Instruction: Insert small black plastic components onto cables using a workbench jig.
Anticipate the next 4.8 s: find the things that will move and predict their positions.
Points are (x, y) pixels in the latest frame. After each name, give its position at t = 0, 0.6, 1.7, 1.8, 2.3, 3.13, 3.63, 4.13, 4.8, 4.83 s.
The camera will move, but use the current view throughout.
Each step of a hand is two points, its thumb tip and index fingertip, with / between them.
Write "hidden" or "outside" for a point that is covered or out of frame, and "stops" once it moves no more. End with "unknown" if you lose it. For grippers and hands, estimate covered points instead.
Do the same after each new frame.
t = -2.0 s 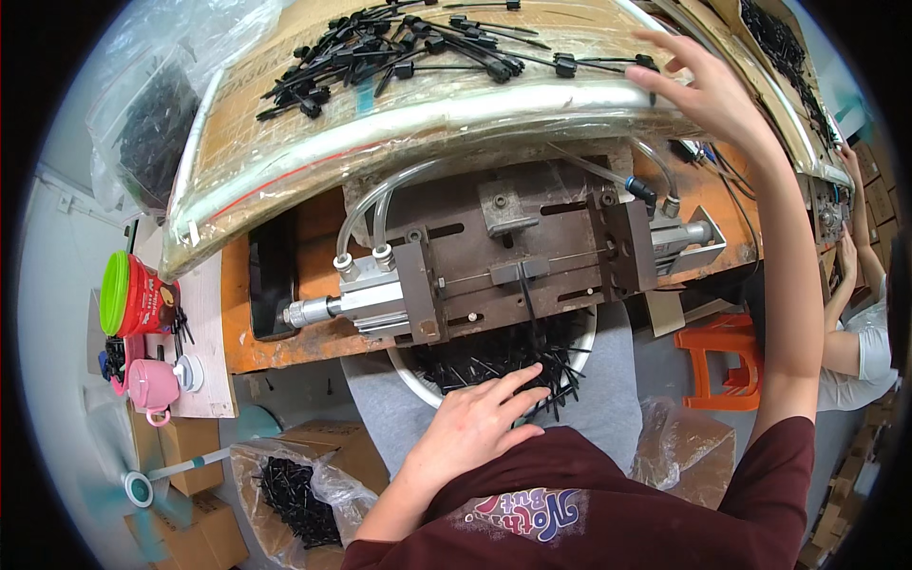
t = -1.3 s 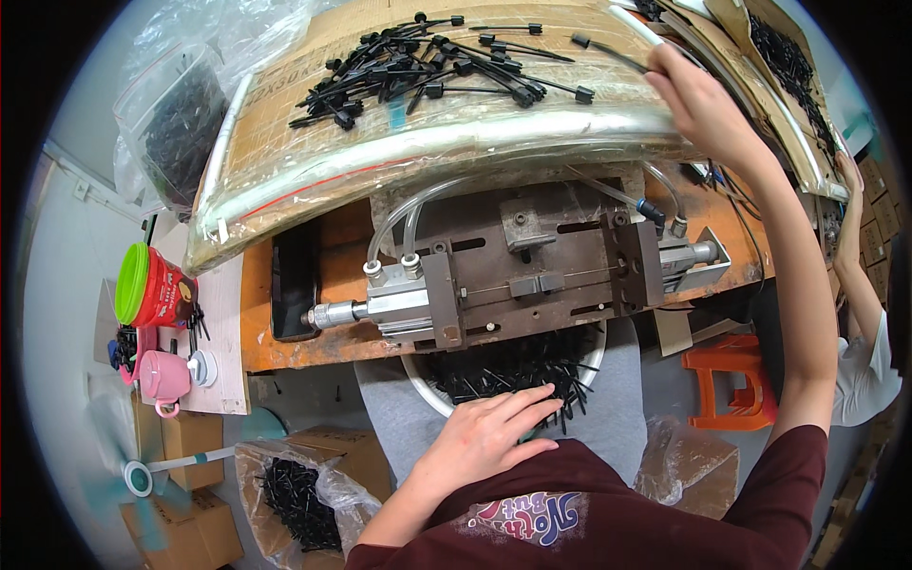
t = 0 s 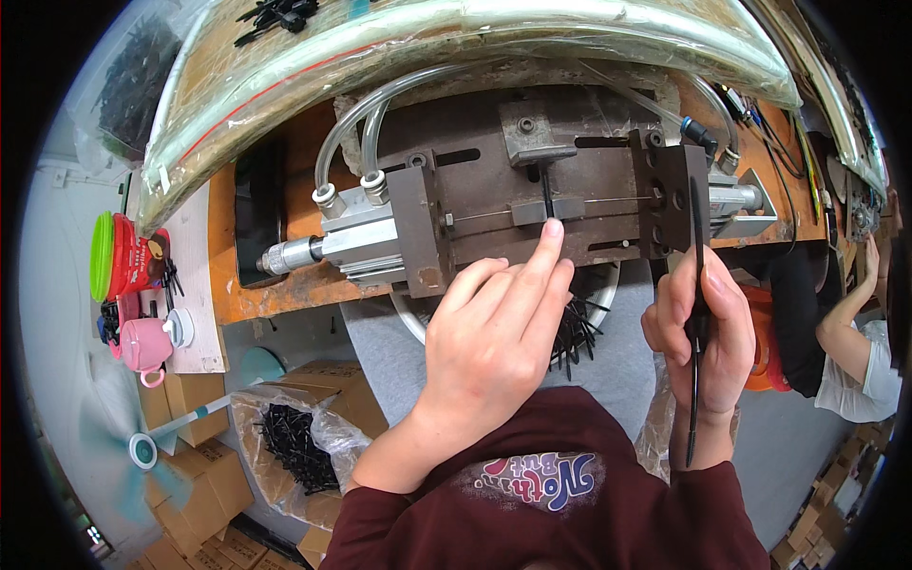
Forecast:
black plastic brush wand: (694, 392) (659, 401) (547, 199) (549, 202) hidden hidden hidden hidden hidden hidden
black plastic brush wand: (698, 249) (690, 257) (710, 265) (699, 254) (659, 282) (496, 285) (545, 254) (552, 224) (550, 208) (549, 207)
black plastic brush wand: hidden hidden hidden hidden hidden (628, 300) (578, 317) (582, 329) (577, 348) (577, 348)
left hand: (557, 304)/(561, 269) (594, 344)/(593, 308) (546, 304)/(555, 270) (555, 311)/(559, 272) (597, 343)/(645, 317) (471, 331)/(451, 305) (558, 328)/(538, 287) (564, 305)/(578, 254) (565, 300)/(562, 270) (564, 300)/(561, 270)
right hand: (716, 261)/(677, 306) (683, 276)/(658, 303) (716, 304)/(716, 226) (710, 306)/(730, 238) (639, 335)/(669, 301) (622, 316)/(633, 296) (585, 329)/(587, 306) (589, 350)/(588, 326) (587, 362)/(588, 338) (587, 362)/(587, 339)

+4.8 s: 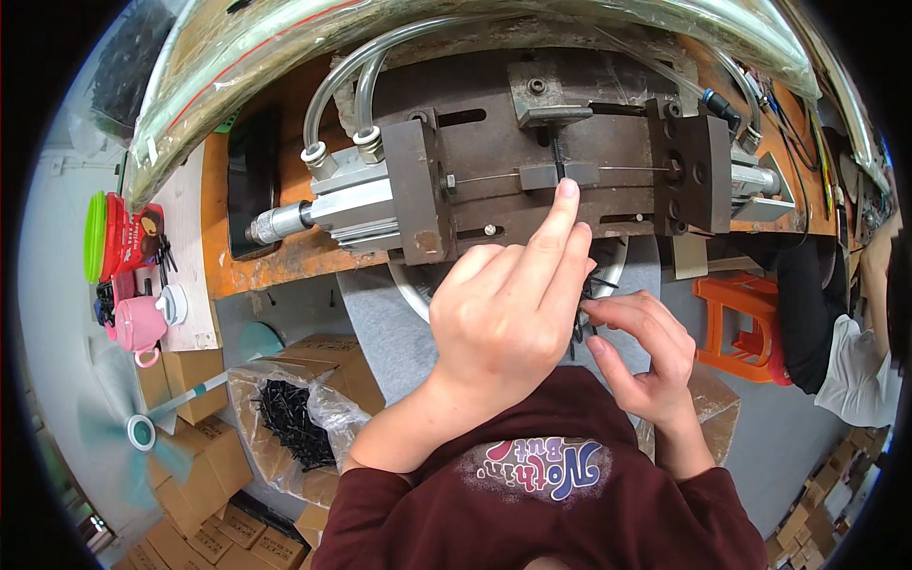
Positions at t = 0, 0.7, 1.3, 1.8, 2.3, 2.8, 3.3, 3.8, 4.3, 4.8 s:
black plastic brush wand: (584, 321) (632, 309) (632, 331) (631, 332) (603, 290) (560, 163) (559, 149) (564, 152) hidden hidden
bunch of black plastic wands: hidden hidden hidden hidden hidden hidden outside outside (710, 6) (604, 275)
left hand: (573, 268)/(572, 235) (588, 400)/(605, 371) (577, 401)/(591, 384) (579, 404)/(595, 383) (577, 365)/(580, 339) (571, 268)/(568, 243) (567, 255)/(566, 235) (573, 267)/(572, 245) (547, 268)/(480, 126) (571, 313)/(564, 266)
right hand: (594, 337)/(596, 311) (662, 260)/(616, 268) (673, 264)/(616, 283) (665, 291)/(614, 301) (602, 302)/(596, 292) outside outside unknown

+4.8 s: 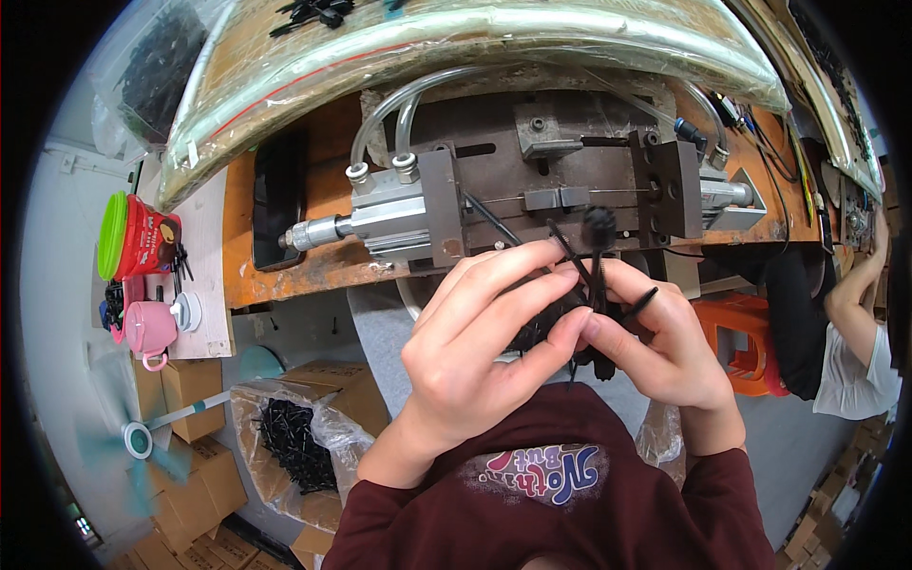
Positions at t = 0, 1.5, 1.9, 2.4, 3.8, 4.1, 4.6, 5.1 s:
bunch of black plastic wands: (596, 282) (703, 271) (699, 279) (697, 329) (665, 285) (641, 271) (675, 276) (664, 266)
black plastic brush wand: hidden (619, 338) (559, 201) (562, 211) hidden hidden hidden hidden
black plastic brush wand: hidden hidden hidden hidden hidden (625, 301) (556, 188) (559, 217)
black plastic brush wand: hidden hidden hidden hidden hidden hidden (694, 229) (662, 230)
left hand: (570, 316)/(563, 273) (584, 418)/(591, 370) (564, 293)/(561, 267) (599, 345)/(593, 266) (585, 311)/(585, 267) (592, 367)/(603, 323) (566, 281)/(564, 254) (597, 348)/(620, 314)
right hand: (583, 323)/(564, 274) (716, 245)/(690, 260) (708, 259)/(677, 276) (646, 307)/(658, 280) (661, 282)/(654, 271) (648, 270)/(621, 271) (673, 274)/(666, 257) (679, 265)/(647, 270)

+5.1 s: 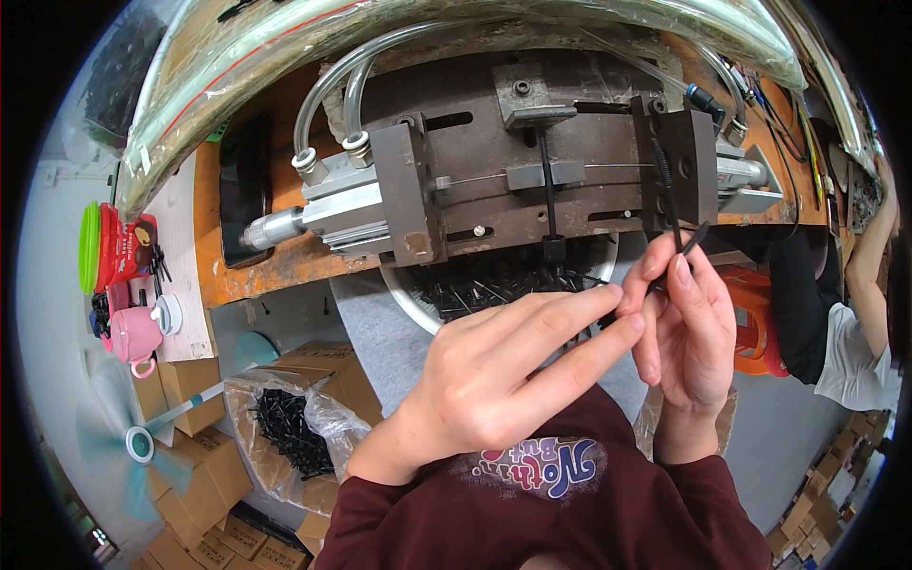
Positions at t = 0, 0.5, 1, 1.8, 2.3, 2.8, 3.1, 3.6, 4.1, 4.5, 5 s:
black plastic brush wand: (648, 289) (584, 209) (546, 165) hidden hidden hidden hidden hidden hidden hidden hidden
black plastic brush wand: (671, 214) (715, 226) (741, 234) (543, 190) (551, 175) (573, 171) (550, 173) (542, 158) (541, 156) hidden hidden
bunch of black plastic wands: hidden hidden hidden hidden hidden hidden hidden outside hidden (601, 233) (549, 313)
left hand: (593, 349)/(621, 314) (566, 315)/(584, 281) (555, 269)/(555, 235) (543, 287)/(553, 247) (563, 287)/(565, 259) (567, 273)/(571, 246) (560, 272)/(557, 244) (555, 263)/(553, 237) (559, 269)/(557, 242) (600, 405)/(442, 182) (573, 327)/(572, 249)
right hand: (690, 256)/(653, 260) (708, 242)/(669, 230) (744, 266)/(706, 264) outside outside outside outside outside unknown

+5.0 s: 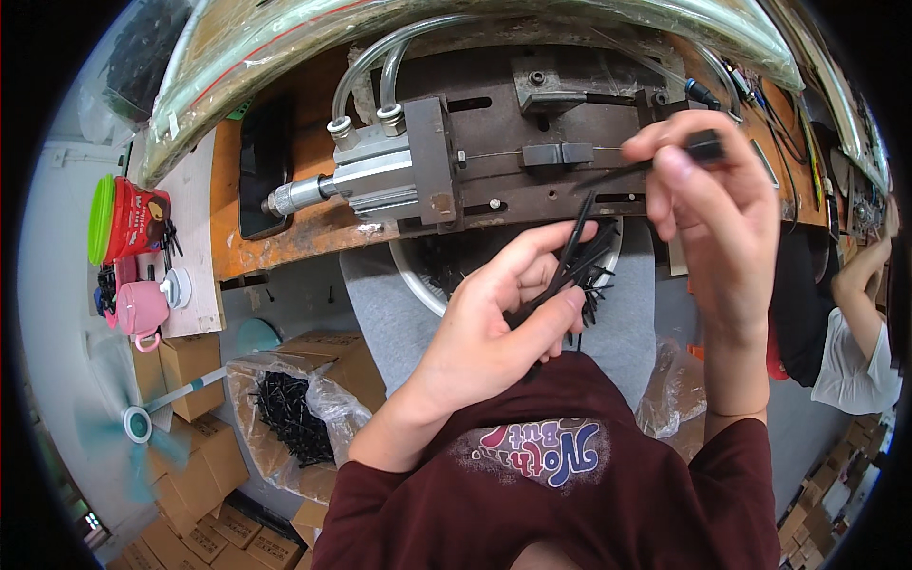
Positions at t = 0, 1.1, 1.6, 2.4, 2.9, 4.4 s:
bunch of black plastic wands: (559, 282) (461, 292) (474, 250) (438, 255) (434, 261) (415, 266)
black plastic brush wand: (653, 164) (560, 161) (550, 215) hidden hidden hidden
black plastic brush wand: hidden hidden (560, 302) (559, 159) hidden hidden
left hand: (582, 294)/(580, 225) (480, 299)/(515, 312) (476, 232)/(527, 232) (453, 239)/(514, 209) (465, 250)/(509, 220) (432, 249)/(491, 248)
right hand: (666, 170)/(652, 137) (582, 246)/(578, 219) (579, 343)/(590, 313) (569, 267)/(572, 235) (576, 254)/(578, 226) (576, 242)/(573, 214)

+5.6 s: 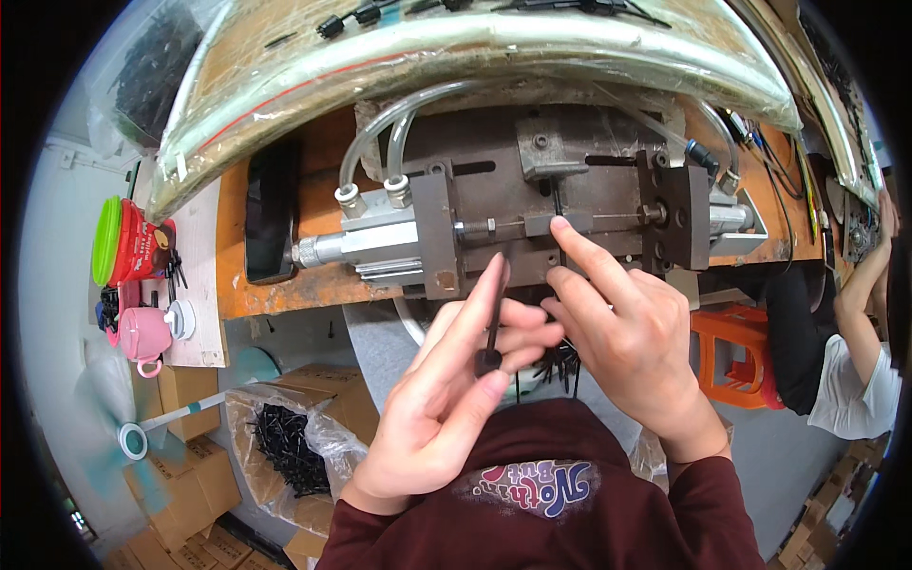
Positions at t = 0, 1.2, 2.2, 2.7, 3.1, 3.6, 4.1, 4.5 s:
black plastic brush wand: (496, 313) (560, 198) hidden hidden hidden hidden hidden hidden
bunch of black plastic wands: hidden outside outside (722, 117) (712, 183) (738, 247) (674, 300) (647, 312)
black plastic brush wand: hidden hidden hidden (566, 188) (608, 340) (557, 213) (558, 214) (564, 265)
left hand: (517, 388)/(493, 261) (568, 298)/(566, 275) (590, 365)/(586, 312) (504, 243)/(487, 136) (568, 419)/(574, 362) (561, 305)/(565, 278) (561, 308)/(566, 271) (613, 381)/(622, 325)
right hand: (563, 309)/(569, 281) outside outside (704, 154)/(663, 146) (707, 174)/(679, 199) (709, 233)/(700, 208) (658, 302)/(668, 266) (627, 313)/(633, 266)

